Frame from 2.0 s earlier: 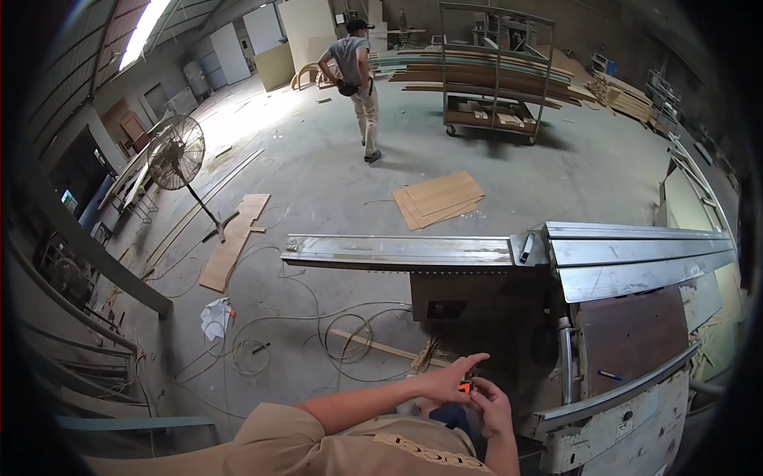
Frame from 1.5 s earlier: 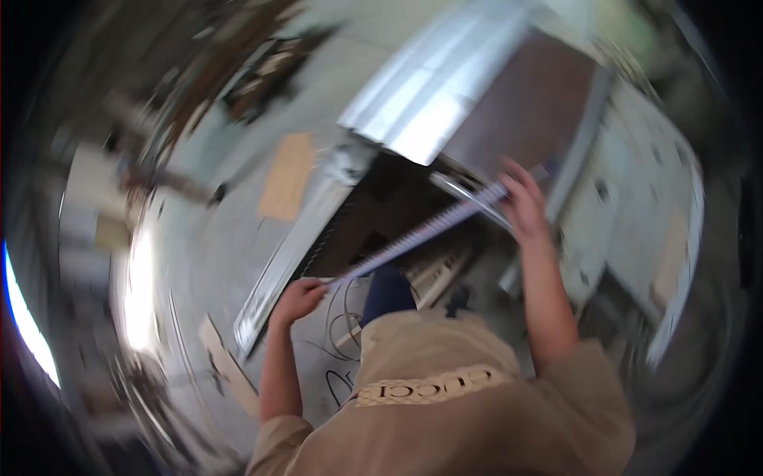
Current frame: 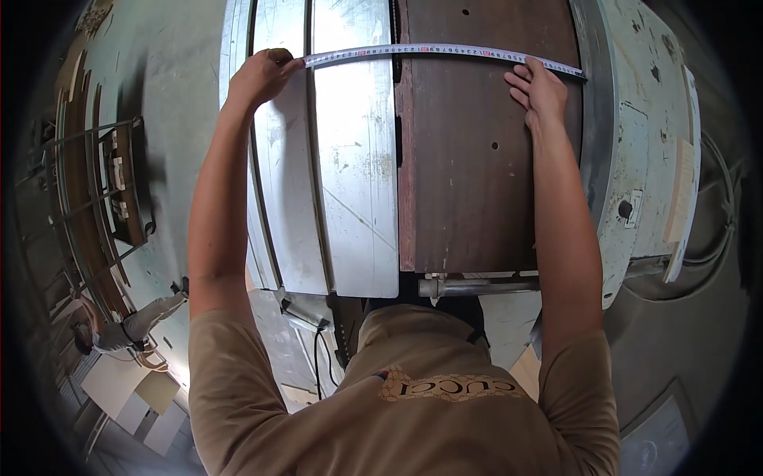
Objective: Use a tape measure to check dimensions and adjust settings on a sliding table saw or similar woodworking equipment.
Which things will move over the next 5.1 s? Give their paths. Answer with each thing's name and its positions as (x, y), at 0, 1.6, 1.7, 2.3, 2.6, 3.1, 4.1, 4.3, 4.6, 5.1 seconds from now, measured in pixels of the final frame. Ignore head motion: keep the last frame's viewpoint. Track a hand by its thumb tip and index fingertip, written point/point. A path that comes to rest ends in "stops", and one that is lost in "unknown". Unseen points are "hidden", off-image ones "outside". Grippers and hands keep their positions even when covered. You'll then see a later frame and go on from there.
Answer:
orange and black tape measure: (281, 59) (285, 60) (285, 59) (298, 85) (360, 195) (513, 270) hidden hidden hidden hidden
left hand: (303, 61)/(291, 64) (305, 62)/(296, 65) (305, 62)/(296, 65) (300, 88)/(289, 78) (382, 179)/(336, 127) (599, 205)/(599, 162) (619, 339)/(627, 316) (500, 392)/(498, 385) (460, 412)/(454, 418) (463, 353)/(460, 352)
right hand: (528, 59)/(523, 61) (522, 55)/(519, 59) (522, 55)/(518, 59) (508, 64)/(498, 68) (521, 288)/(510, 279) (567, 317)/(563, 312) (546, 326)/(548, 321) (527, 369)/(535, 368) (520, 408)/(529, 407) (493, 342)/(500, 336)

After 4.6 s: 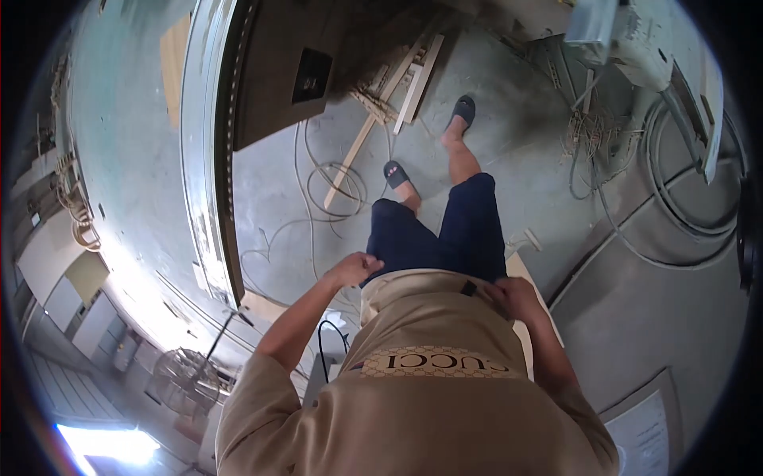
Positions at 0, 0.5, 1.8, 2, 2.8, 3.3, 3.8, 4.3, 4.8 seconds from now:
pale L-shaped wooden piece: (411, 95) (411, 95) (462, 116) (478, 115) (506, 106) (513, 114) (488, 93) (501, 102) (503, 102)
straight wooden strip: (424, 79) (424, 79) (505, 131) (504, 121) (526, 128) (526, 128) (508, 115) (511, 118) (502, 115)
left hand: (384, 264)/(370, 275) (411, 201)/(408, 200) (448, 154)/(445, 149) (463, 150)/(460, 145) (494, 135)/(488, 127) (503, 136)/(498, 131) (484, 117)/(478, 113) (495, 124)/(489, 113) (495, 122)/(488, 111)
right hand: (488, 288)/(500, 296) (462, 185)/(472, 187) (493, 144)/(503, 149) (490, 132)/(499, 135) (509, 162)/(514, 161) (505, 161)/(507, 161) (509, 161)/(510, 162) (507, 157)/(507, 160) (507, 154)/(507, 156)

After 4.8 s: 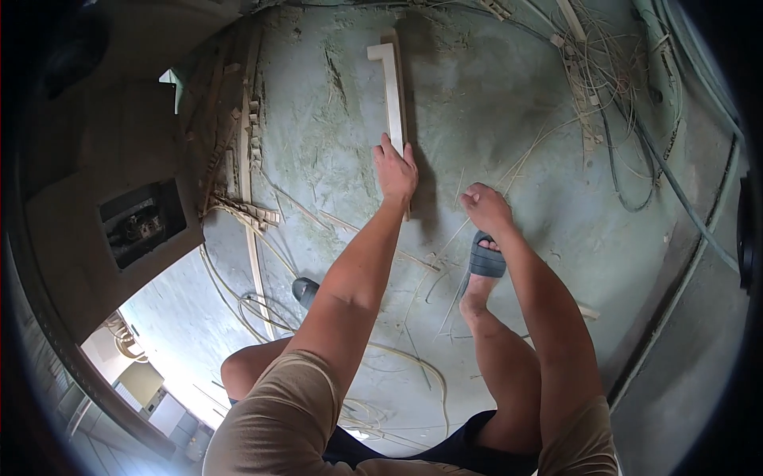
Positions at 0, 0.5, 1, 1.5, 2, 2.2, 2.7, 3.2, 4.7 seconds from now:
pale L-shaped wooden piece: (392, 99) (380, 96) (371, 97) (347, 109) stops
left hand: (408, 146)/(383, 134) (400, 144)/(382, 140) (398, 147)/(363, 132) (314, 266)/(292, 241) (147, 374)/(152, 358) (130, 381)/(140, 375) unknown
right hand: (464, 196)/(471, 197) (470, 189)/(476, 189) (473, 157)/(477, 155) (550, 297)/(549, 303) unknown

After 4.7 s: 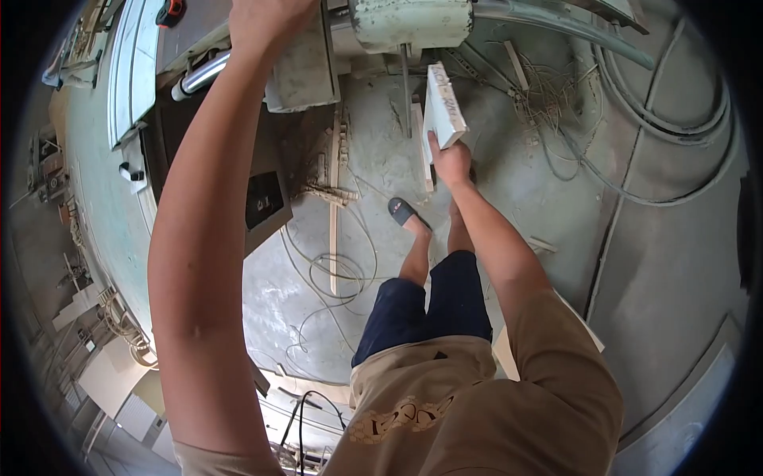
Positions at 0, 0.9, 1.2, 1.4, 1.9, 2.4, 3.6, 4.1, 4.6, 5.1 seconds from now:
long white board with marks: (442, 119) (435, 98) (438, 95) (441, 96) (431, 89) (434, 102) (434, 96) (429, 97) (427, 96) (438, 99)
right hand: (430, 135)/(439, 135) (425, 113)/(436, 112) (424, 110)/(439, 122) (423, 113)/(438, 121) (414, 107)/(430, 119) (425, 110)/(436, 113) (420, 108)/(431, 114) (422, 109)/(431, 119) (421, 106)/(430, 108) (427, 106)/(438, 116)

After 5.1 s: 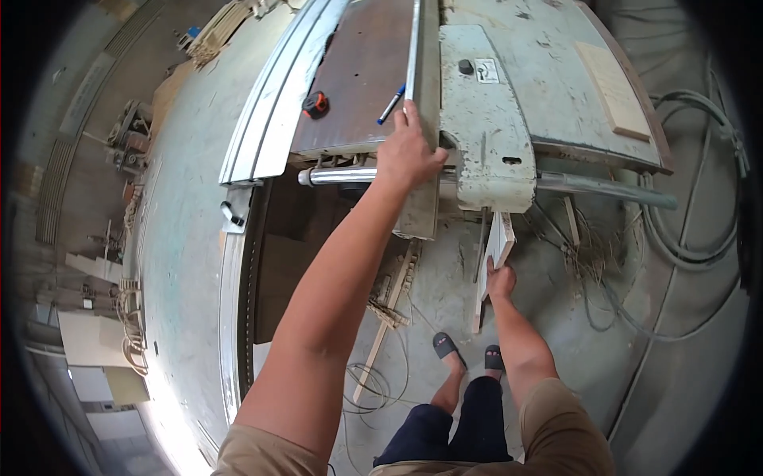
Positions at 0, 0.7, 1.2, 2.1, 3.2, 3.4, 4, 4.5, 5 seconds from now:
long white board with marks: (496, 252) (481, 261) stops
left hand: (441, 153)/(402, 102) (359, 462)/(329, 453) unknown
right hand: (486, 257)/(493, 267) (592, 393)/(590, 391) (409, 385)/(411, 383) outside (193, 425)/(197, 421) (185, 395)/(190, 389) (166, 295)/(173, 288) (198, 289)/(206, 290) (290, 156)/(304, 157)

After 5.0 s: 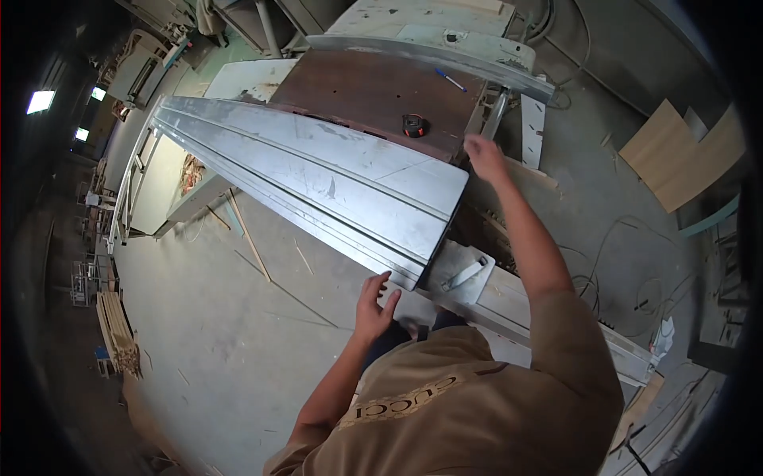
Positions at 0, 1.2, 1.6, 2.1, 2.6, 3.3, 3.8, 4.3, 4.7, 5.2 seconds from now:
orange and black tape measure: (415, 125) (433, 31) (415, 30) (417, 31) (417, 31) (417, 31) (417, 31) (417, 31) (417, 31) hidden
blue and white pen: (451, 80) (476, 54) (459, 52) hidden hidden hidden hidden hidden hidden hidden
left hand: (399, 293)/(390, 274) (434, 40)/(430, 24) (426, 35)/(420, 20) (313, 240)/(299, 241) (321, 217)/(329, 231) (345, 215)/(349, 230) (357, 309)/(364, 311) (404, 402)/(408, 404) (412, 416)/(417, 416) (442, 443)/(447, 443)
right hand: (467, 143)/(468, 140) (492, 56)/(493, 57) (476, 46)/(486, 48) (373, 252)/(369, 233) (383, 272)/(373, 245) (409, 271)/(399, 242) (448, 293)/(440, 265) (486, 314)/(480, 289) (514, 331)/(510, 308) (484, 360)/(479, 351)

